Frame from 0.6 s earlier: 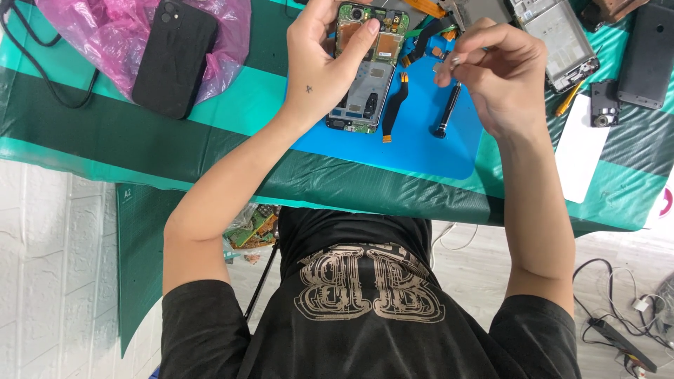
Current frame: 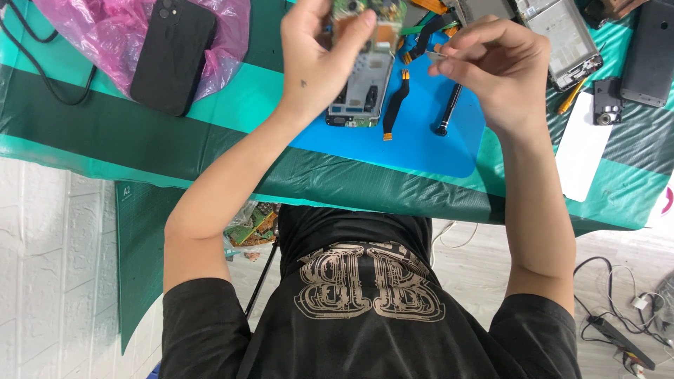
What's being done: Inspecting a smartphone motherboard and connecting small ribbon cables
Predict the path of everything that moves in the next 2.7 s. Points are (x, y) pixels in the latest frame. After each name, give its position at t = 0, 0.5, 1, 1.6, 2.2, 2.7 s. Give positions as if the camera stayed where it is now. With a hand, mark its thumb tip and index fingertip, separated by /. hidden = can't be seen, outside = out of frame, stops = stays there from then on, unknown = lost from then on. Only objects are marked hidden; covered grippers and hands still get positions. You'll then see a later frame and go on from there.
open smartphone chassis with green motherboard: (364, 59) (328, 38) (337, 37) (350, 45) (374, 53) (374, 58)
tiny metallic connector piece: (437, 55) (362, 59) hidden hidden (434, 51) (447, 43)
left hand: (371, 19)/outside outside/(290, 9) outside/(320, 11) (355, 11)/outside (380, 25)/(376, 8) (380, 28)/(378, 6)
right hand: (441, 63)/(453, 52) (395, 74)/(396, 63) (381, 87)/(374, 74) (390, 71)/(381, 57) (439, 48)/(433, 48) (451, 38)/(442, 37)

